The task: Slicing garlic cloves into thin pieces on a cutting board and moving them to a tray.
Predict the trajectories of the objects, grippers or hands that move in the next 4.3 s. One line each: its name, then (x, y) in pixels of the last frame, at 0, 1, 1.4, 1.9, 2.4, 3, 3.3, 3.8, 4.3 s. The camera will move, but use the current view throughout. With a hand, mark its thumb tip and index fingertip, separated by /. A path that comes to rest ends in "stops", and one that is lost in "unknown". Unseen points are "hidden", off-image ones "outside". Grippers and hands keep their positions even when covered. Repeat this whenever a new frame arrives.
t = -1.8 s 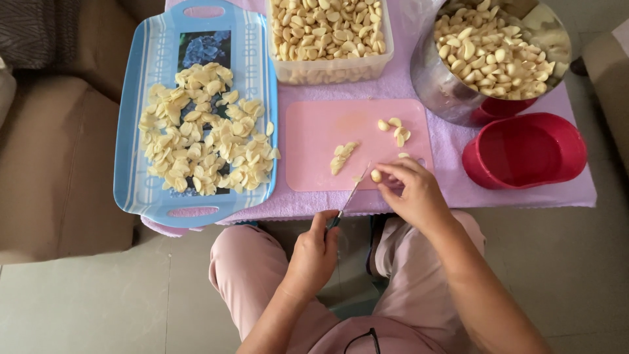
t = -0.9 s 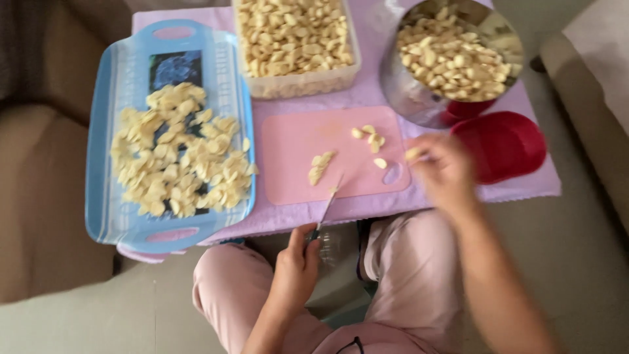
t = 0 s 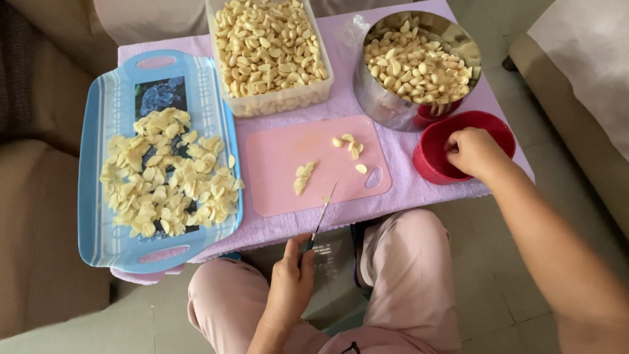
right hand: (453, 154)/(446, 152) (455, 148)/(448, 146) (451, 137)/(450, 143) (457, 144)/(450, 149) (460, 145)/(451, 141) (453, 152)/(451, 148) (462, 149)/(449, 145) (467, 140)/(460, 128) (474, 141)/(469, 127)

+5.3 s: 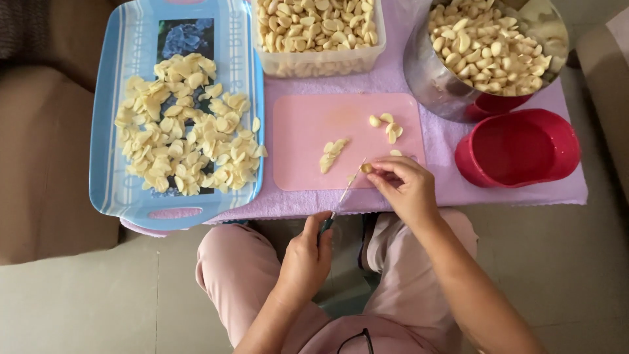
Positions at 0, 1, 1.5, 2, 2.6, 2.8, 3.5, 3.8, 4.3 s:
small knife with dark handle: (340, 203) (340, 206) (342, 202) (347, 195) (343, 192) (347, 197) (351, 190) (356, 184) (354, 189)
left hand: (327, 235)/(329, 217) (328, 238)/(330, 219) (328, 234)/(332, 216) (335, 222)/(339, 207) (330, 222)/(332, 207) (331, 229)/(334, 211) (333, 221)/(339, 206) (341, 213)/(345, 199) (336, 221)/(341, 206)

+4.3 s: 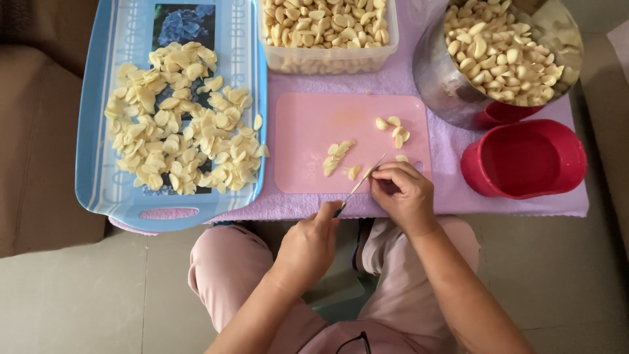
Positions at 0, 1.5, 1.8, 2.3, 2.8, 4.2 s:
left hand: (333, 225)/(339, 210) (329, 225)/(334, 212) (337, 217)/(341, 205) (324, 228)/(327, 216) (327, 226)/(332, 207) (332, 225)/(337, 211)

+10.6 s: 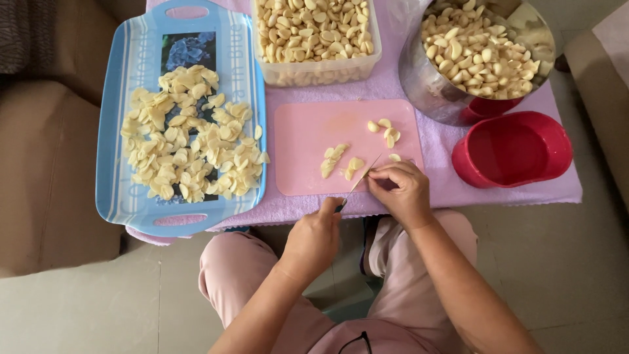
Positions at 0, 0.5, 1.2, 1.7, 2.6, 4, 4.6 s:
small knife with dark handle: (352, 190) (347, 196) (349, 193) (347, 198) (348, 197) (345, 200) (355, 187)

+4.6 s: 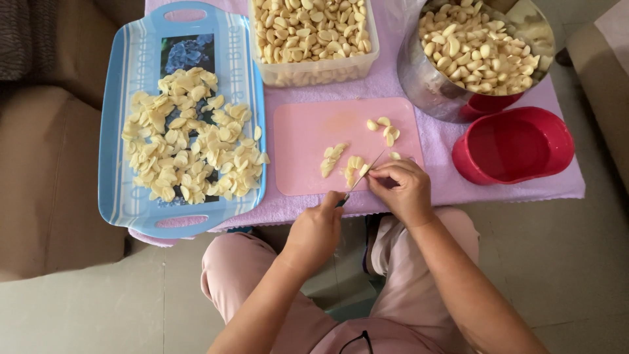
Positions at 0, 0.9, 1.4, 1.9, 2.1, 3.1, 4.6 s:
small knife with dark handle: (354, 186) (347, 195) (331, 204) (317, 198) (313, 199) (174, 216) (284, 200)
peeled garlic clove: (367, 171) (364, 178) (485, 56) hidden hidden hidden hidden
small bunch of garlic slices: (331, 158) (331, 158) (331, 167) (326, 171) (319, 176) (196, 160) hidden
left hand: (337, 214)/(342, 202) (335, 220)/(337, 209) (320, 228)/(324, 212) (303, 224)/(308, 210) (303, 224)/(307, 210) (164, 266)/(164, 244) (269, 229)/(274, 215)
right hand: (366, 175)/(370, 175) (363, 184)/(366, 180) (479, 68)/(487, 55) (324, 158)/(322, 151) (305, 186)/(316, 166) (191, 144)/(211, 147) (305, 179)/(304, 174)

